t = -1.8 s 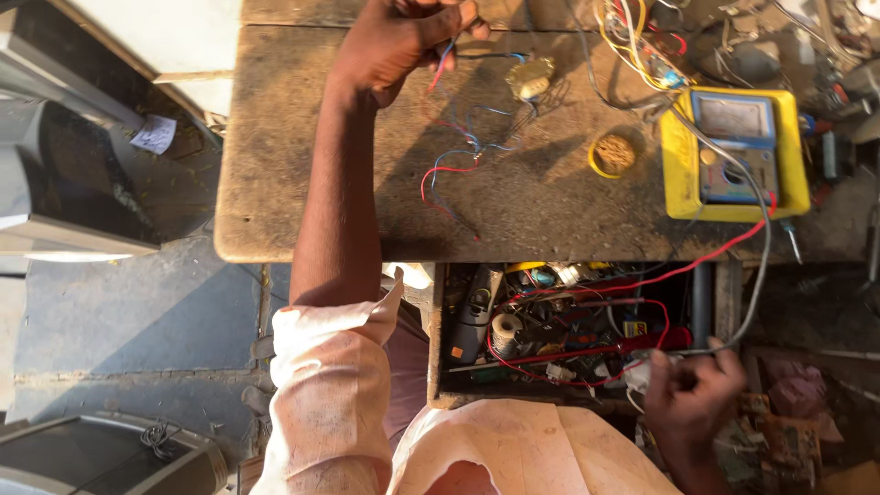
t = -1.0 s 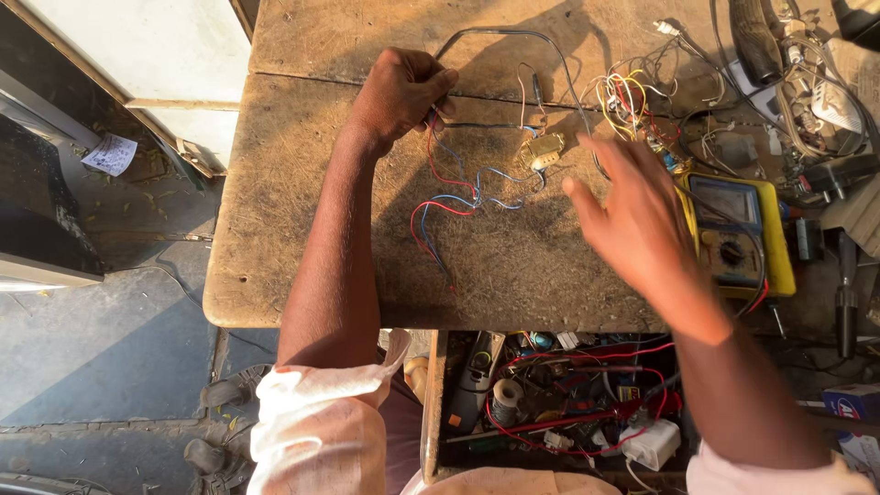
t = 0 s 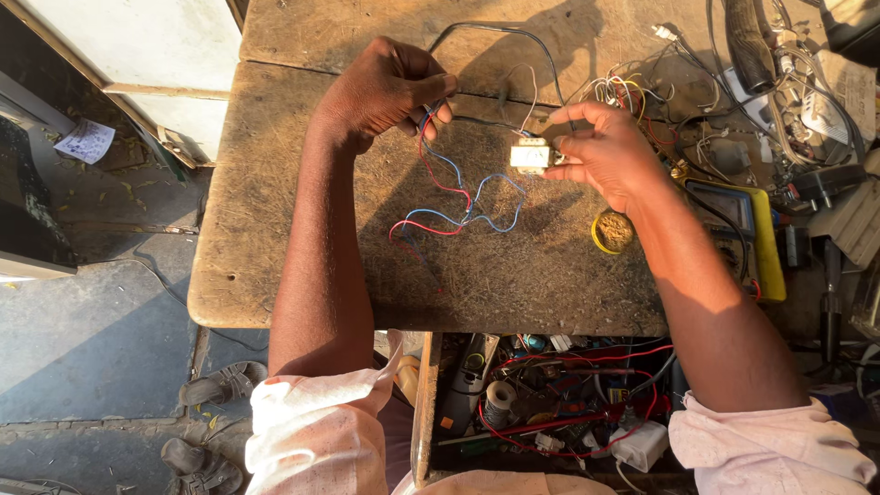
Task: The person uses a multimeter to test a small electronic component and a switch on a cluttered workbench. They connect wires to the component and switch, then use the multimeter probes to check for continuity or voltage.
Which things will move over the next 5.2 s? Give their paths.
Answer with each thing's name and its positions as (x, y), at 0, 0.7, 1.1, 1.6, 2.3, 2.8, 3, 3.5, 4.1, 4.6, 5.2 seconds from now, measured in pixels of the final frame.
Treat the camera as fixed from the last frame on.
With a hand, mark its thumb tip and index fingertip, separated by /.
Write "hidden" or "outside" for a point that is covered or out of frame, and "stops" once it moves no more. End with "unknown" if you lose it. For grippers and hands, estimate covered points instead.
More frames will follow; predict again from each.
red and blue wires with LEDs: (461, 213) (461, 219) (465, 214) (466, 215) (492, 148) (502, 155) (497, 165) (477, 217) (475, 236) (473, 238) (480, 246)
small transformer: (531, 155) (538, 173) (543, 173) (545, 173) (579, 139) (590, 137) (587, 141) (561, 183) stops
left hand: (454, 79)/(448, 98) (457, 89)/(447, 109) (456, 89)/(447, 108) (456, 97)/(451, 109) (466, 76)/(462, 94) (469, 78)/(466, 93) (470, 79)/(465, 93) (470, 90)/(463, 103) (475, 133)/(473, 137) (472, 137)/(469, 135) (484, 152)/(478, 147)
right hand: (559, 140)/(551, 118) (565, 177)/(519, 160) (566, 186)/(528, 153) (567, 185)/(533, 143) (608, 145)/(579, 130) (620, 143)/(595, 127) (606, 157)/(584, 130) (576, 203)/(544, 161) (554, 258)/(551, 228) (552, 238)/(559, 223) (582, 229)/(598, 214)

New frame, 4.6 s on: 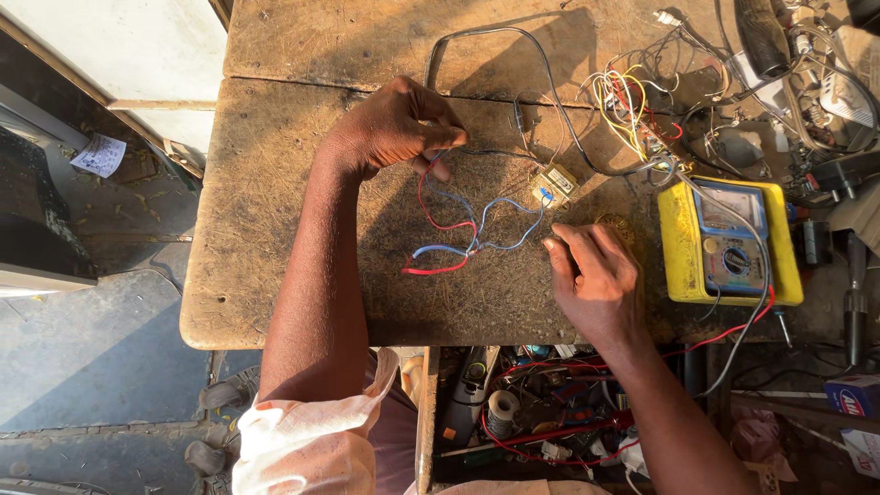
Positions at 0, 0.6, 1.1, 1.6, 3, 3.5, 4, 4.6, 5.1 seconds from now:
red and blue wires with LEDs: (472, 243) (479, 251) (488, 257) (486, 247) (509, 248) (504, 255) (500, 259) (511, 262) (512, 265)
left hand: (465, 140)/(463, 138) (479, 156)/(473, 150) (487, 147)/(496, 137) (476, 124)/(481, 116) (496, 175)/(514, 148) (520, 192)/(547, 171) (542, 193)/(558, 178) (541, 189)/(554, 183) (543, 182)/(550, 177)
right hand: (553, 241)/(560, 225) (584, 231)/(600, 215) (553, 254)/(567, 234) (462, 309)/(466, 281) (566, 225)/(558, 226) (536, 211)/(527, 247) (523, 217)/(526, 252) (576, 184)/(582, 175) (581, 183)/(585, 161)

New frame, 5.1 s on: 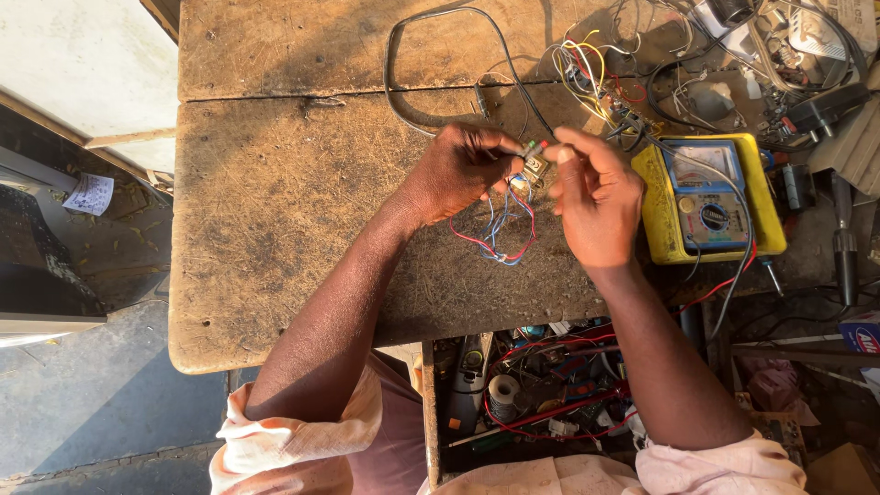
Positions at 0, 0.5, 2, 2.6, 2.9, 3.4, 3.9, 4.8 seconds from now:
left hand: (517, 163)/(524, 157) (509, 161)/(513, 160) (506, 165)/(509, 158) (506, 168)/(505, 163) (505, 172)/(502, 164) (507, 172)/(500, 163) (506, 171)/(510, 160) (523, 181)/(507, 169)
right hand: (554, 158)/(556, 135) (534, 190)/(545, 145) (545, 169)/(552, 156) (540, 174)/(547, 159) (539, 173)/(546, 159) (537, 172)/(547, 146) (535, 173)/(540, 149) (543, 179)/(550, 143)

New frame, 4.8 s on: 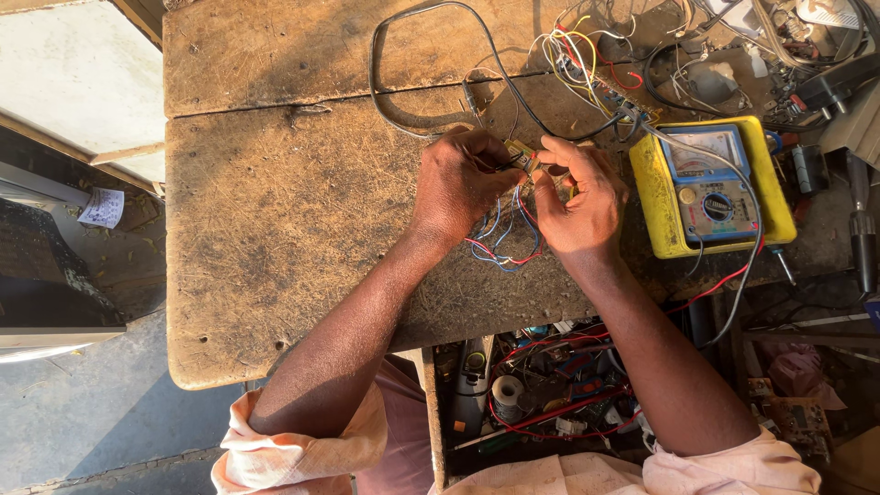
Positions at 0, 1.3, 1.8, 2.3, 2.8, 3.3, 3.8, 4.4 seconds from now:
red and blue wires with LEDs: (499, 252) (487, 258) (474, 257) stops
right hand: (540, 174)/(545, 136) (532, 186)/(540, 155) (526, 187)/(530, 165) (528, 185)/(535, 158) (525, 185)/(529, 155) (526, 188)/(537, 149) (532, 173)/(534, 152) (536, 172)/(533, 151)

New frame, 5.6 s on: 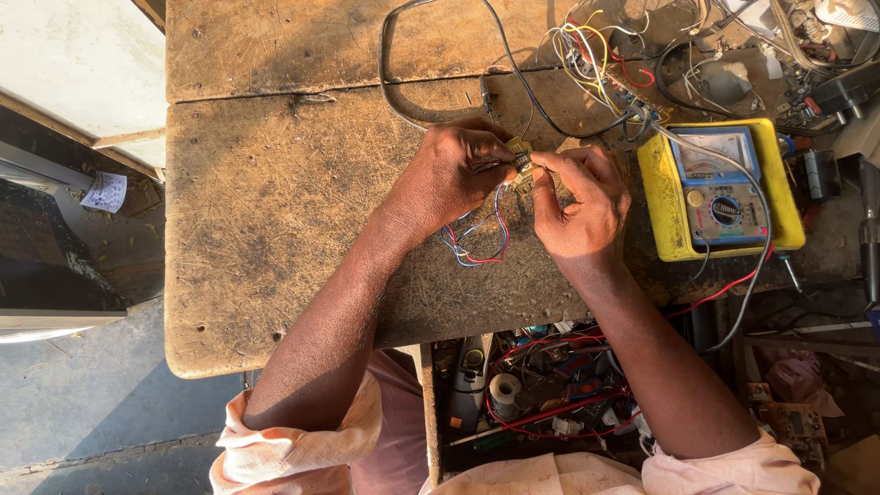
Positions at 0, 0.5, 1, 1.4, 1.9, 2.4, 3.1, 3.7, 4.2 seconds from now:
red and blue wires with LEDs: (472, 249) (471, 250) (472, 251) (472, 250) (473, 251) (471, 247) (458, 239) stops
right hand: (540, 175)/(536, 156) (541, 175)/(538, 156) (541, 181)/(537, 162) (538, 182)/(537, 161) (549, 177)/(550, 144) (522, 189)/(546, 131) (514, 188)/(527, 148) (517, 190)/(521, 161) (512, 193)/(537, 114)

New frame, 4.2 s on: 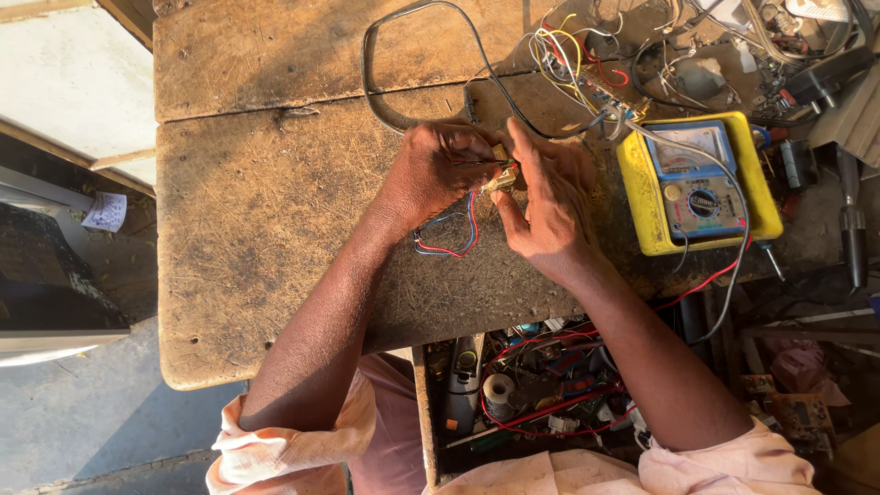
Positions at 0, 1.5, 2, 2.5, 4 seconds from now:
red and blue wires with LEDs: (443, 238) (465, 300) (464, 310) stops
small transformer: (502, 173) (565, 266) stops
left hand: (495, 175)/(493, 161) (540, 276)/(542, 259) (541, 279)/(539, 261) (535, 278)/(532, 262) (534, 274)/(533, 260)
right hand: (499, 195)/(518, 117) (818, 238)/(859, 209) (814, 268)/(843, 251) outside (688, 408)/(687, 386)

